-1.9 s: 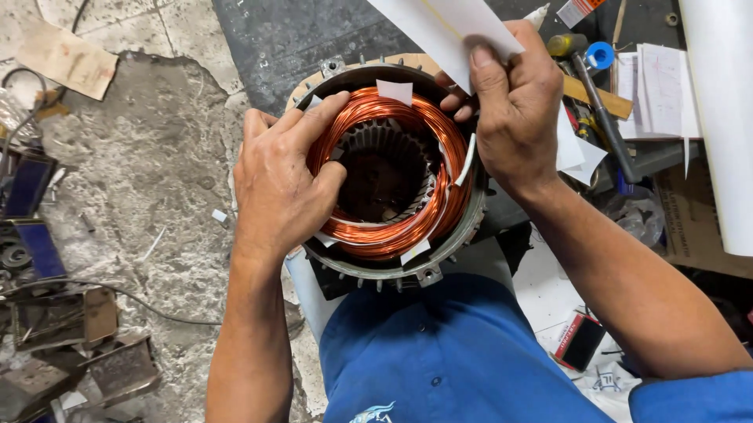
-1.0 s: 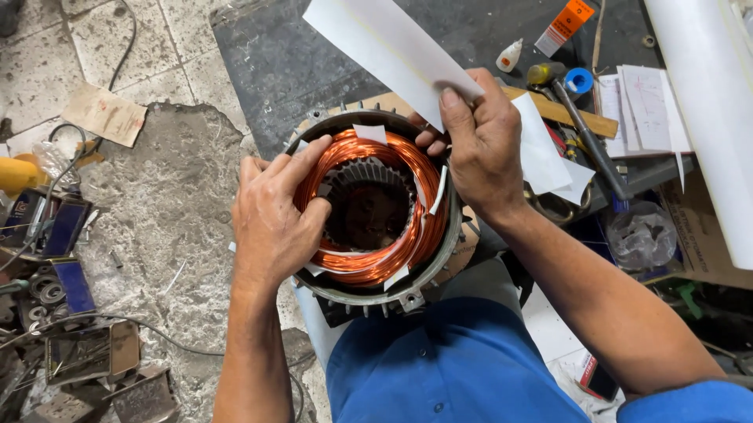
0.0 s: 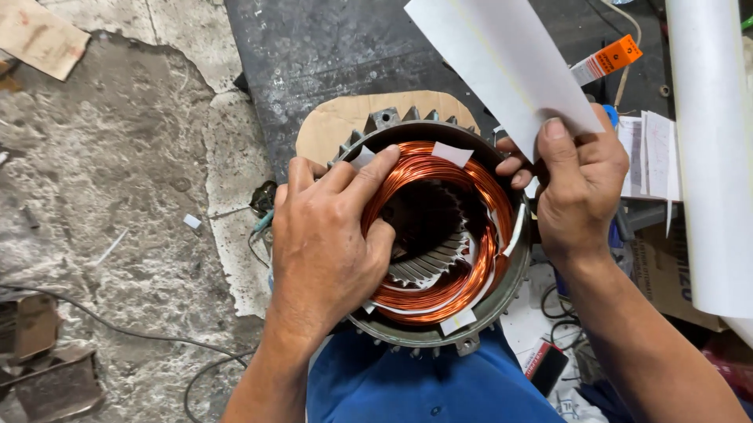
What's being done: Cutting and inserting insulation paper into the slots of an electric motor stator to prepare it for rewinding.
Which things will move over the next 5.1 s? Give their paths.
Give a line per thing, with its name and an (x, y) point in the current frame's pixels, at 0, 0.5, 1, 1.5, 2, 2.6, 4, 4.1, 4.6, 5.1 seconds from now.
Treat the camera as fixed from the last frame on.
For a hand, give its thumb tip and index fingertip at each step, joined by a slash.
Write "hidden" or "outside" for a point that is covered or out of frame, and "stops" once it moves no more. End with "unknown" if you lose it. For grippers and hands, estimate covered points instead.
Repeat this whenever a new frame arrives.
white insulation paper with yellow line: (508, 65) (504, 60) (503, 63) (495, 69) (512, 81) (506, 81) (520, 87) (502, 80) (468, 137) (478, 160)
left hand: (373, 225)/(392, 146) (367, 221)/(381, 143) (367, 220)/(377, 144) (373, 221)/(386, 145) (378, 221)/(395, 148) (376, 201)/(398, 160) (398, 214)/(406, 165) (396, 210)/(403, 164) (394, 214)/(398, 165) (392, 213)/(391, 167)
right hand: (551, 118)/(542, 107) (543, 115)/(542, 111) (536, 115)/(546, 104) (537, 120)/(528, 106) (550, 121)/(543, 121) (548, 130)/(537, 137) (577, 142)/(550, 139) (564, 141)/(541, 140) (535, 158)/(528, 150) (529, 191)/(525, 184)

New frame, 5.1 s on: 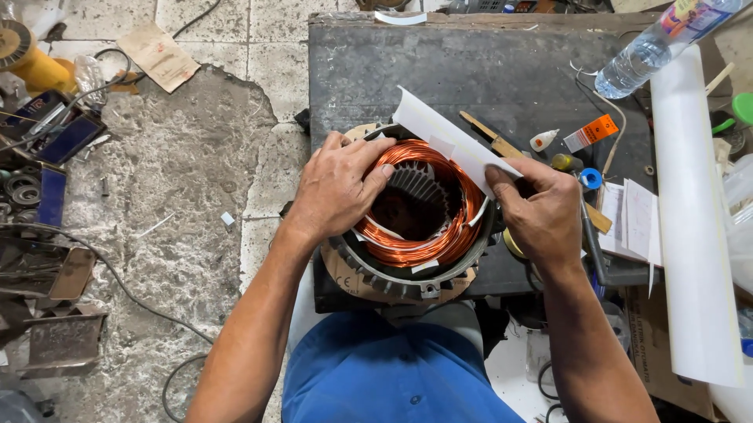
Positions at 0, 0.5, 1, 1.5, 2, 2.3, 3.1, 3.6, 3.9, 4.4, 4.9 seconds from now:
white insulation paper with yellow line: (453, 141) (455, 142) (451, 134) (443, 142) (465, 114) (452, 148) (383, 141) (375, 130) (338, 124) (481, 121) (583, 192)
large metal scissors: hidden (541, 268) (541, 268) (541, 268) (541, 268) (541, 268) (542, 269) (574, 263) (611, 243) (702, 219) (737, 241)
left hand: (389, 168)/(396, 143) (385, 165)/(391, 146) (373, 161)/(384, 146) (360, 166)/(364, 152) (365, 161)/(364, 155) (490, 170)/(475, 167) (410, 140)/(396, 140) (393, 143)/(404, 156) (369, 146)/(358, 126) (438, 161)/(429, 141) (502, 145)/(508, 123)
right hand: (486, 167)/(484, 163) (484, 171)/(486, 170) (483, 170)/(483, 173) (481, 158)/(483, 149) (494, 157)/(498, 157) (506, 198)/(513, 191) (548, 275)/(562, 259) (602, 265)/(601, 247) (647, 269)/(632, 246) (658, 268)/(683, 242) (631, 237)/(643, 237)

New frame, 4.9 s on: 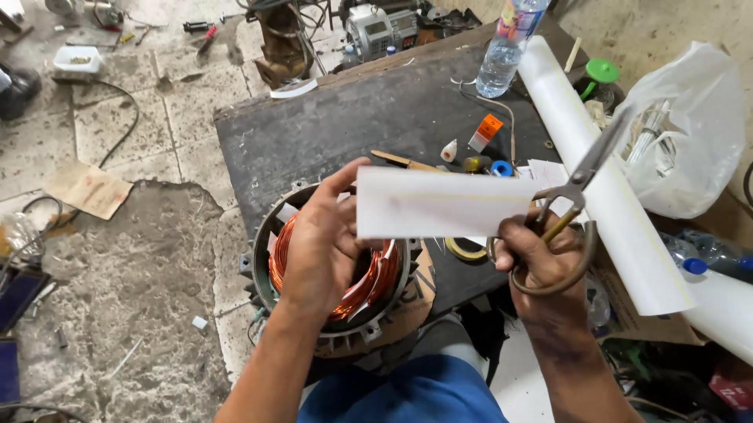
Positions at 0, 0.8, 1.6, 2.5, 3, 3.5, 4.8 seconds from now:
white insulation paper with yellow line: (442, 203) (356, 202) (370, 215) (382, 213) (391, 206) (390, 195) (412, 216)
large metal scissors: (571, 200) (463, 269) (460, 262) (473, 265) (481, 272) (477, 269) (474, 274)
left hand: (344, 197)/(364, 168) (407, 191)/(395, 186) (417, 200)/(398, 189) (447, 211)/(429, 203) (459, 209)/(445, 214) (444, 211)/(430, 206) (445, 236)/(438, 245)
right hand: (503, 223)/(512, 220) (444, 282)/(452, 290) (437, 281)/(460, 283) (447, 279)/(464, 287) (455, 284)/(474, 288) (455, 285)/(475, 294) (451, 291)/(468, 297)

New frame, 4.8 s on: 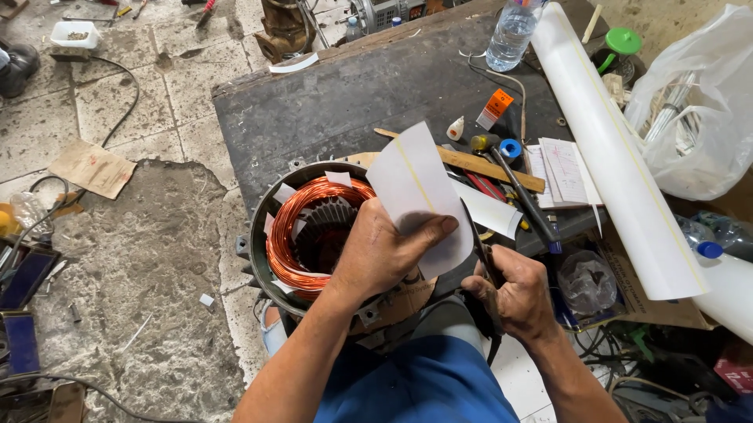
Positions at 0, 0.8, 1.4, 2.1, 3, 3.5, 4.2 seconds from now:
white insulation paper with yellow line: (420, 197) (435, 216) (431, 217) (429, 231) (437, 235) (441, 245) (429, 263)
large metal scissors: (482, 258) (511, 256) (511, 257) (478, 249) (481, 251) (492, 255) (496, 263)
left hand: (455, 219)/(446, 228) (439, 203)/(398, 184) (427, 213)/(422, 220) (442, 228)/(424, 184) (453, 238)/(437, 192) (454, 253)/(456, 214) (443, 273)/(457, 242)
right hand: (458, 276)/(476, 282) (462, 271)/(465, 284) (460, 272)/(463, 283) (453, 275)/(473, 278) (461, 276)/(488, 285) (477, 287)/(490, 286) (481, 294)/(498, 289)

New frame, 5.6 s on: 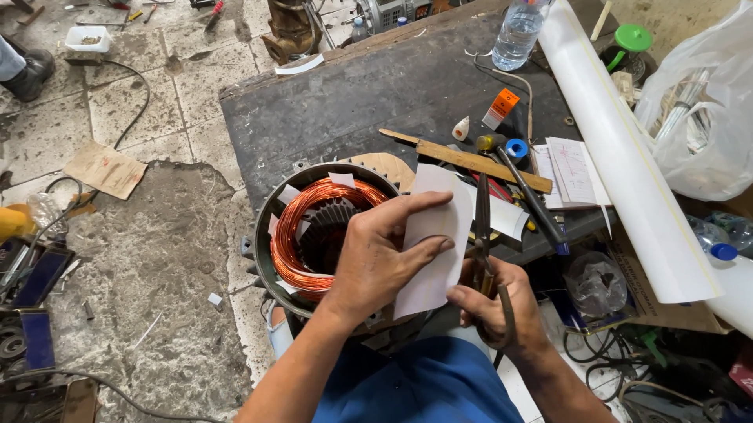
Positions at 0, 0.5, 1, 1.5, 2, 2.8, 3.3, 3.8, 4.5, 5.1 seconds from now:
white insulation paper with yellow line: (435, 241) (432, 234) (418, 226) (432, 239) (428, 239) (427, 254) (421, 270) (414, 275) (456, 244) (420, 236)
large metal scissors: (484, 253) (521, 236) (501, 242) (475, 246) (474, 250) (485, 253) (487, 259) (485, 260) (534, 235) (486, 249)
left hand: (450, 240)/(448, 198) (433, 215)/(365, 144) (429, 208)/(432, 213) (446, 221)/(435, 247) (443, 223)/(437, 245) (449, 245)/(434, 265) (449, 266)/(430, 280) (440, 271)/(425, 281) (468, 265)/(483, 254) (430, 219)/(433, 208)
right hand: (450, 290)/(459, 281) (472, 261)/(479, 258) (455, 269)/(462, 267) (450, 278)/(492, 284) (454, 285)/(501, 287) (470, 291)/(492, 288) (479, 294)/(490, 289) (476, 293)/(493, 294) (488, 289)/(486, 265) (465, 273)/(466, 278)

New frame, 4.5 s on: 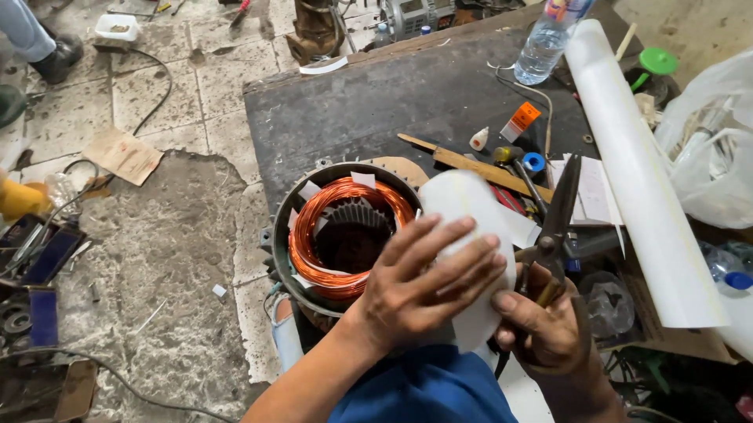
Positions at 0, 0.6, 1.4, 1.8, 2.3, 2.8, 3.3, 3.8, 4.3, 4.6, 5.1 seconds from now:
white insulation paper with yellow line: (473, 253) (436, 242) (443, 244) (448, 251) (445, 260) (434, 268) (426, 276) (418, 280) (453, 234) (495, 254) (476, 168)
large metal scissors: (551, 249) (501, 260) (490, 266) (496, 267) (500, 267) (502, 272) (501, 278) (502, 280) (515, 264) (628, 237) (576, 249)
left hand: (487, 274)/(503, 264) (449, 225)/(451, 215) (458, 231)/(458, 222) (465, 238)/(465, 236) (468, 252)/(464, 254) (457, 266)/(449, 269) (449, 278)/(421, 275) (445, 288)/(406, 276) (466, 221)/(464, 220) (447, 278)/(454, 255) (456, 239)/(461, 209)
right hand: (499, 300)/(499, 276) (479, 282)/(478, 288) (469, 297)/(509, 310) (477, 297)/(508, 305) (486, 299)/(502, 301) (488, 303)/(506, 305) (491, 311)/(503, 309) (491, 310)/(518, 323) (468, 289)/(471, 294) (565, 243)/(570, 239) (552, 264)/(536, 254)

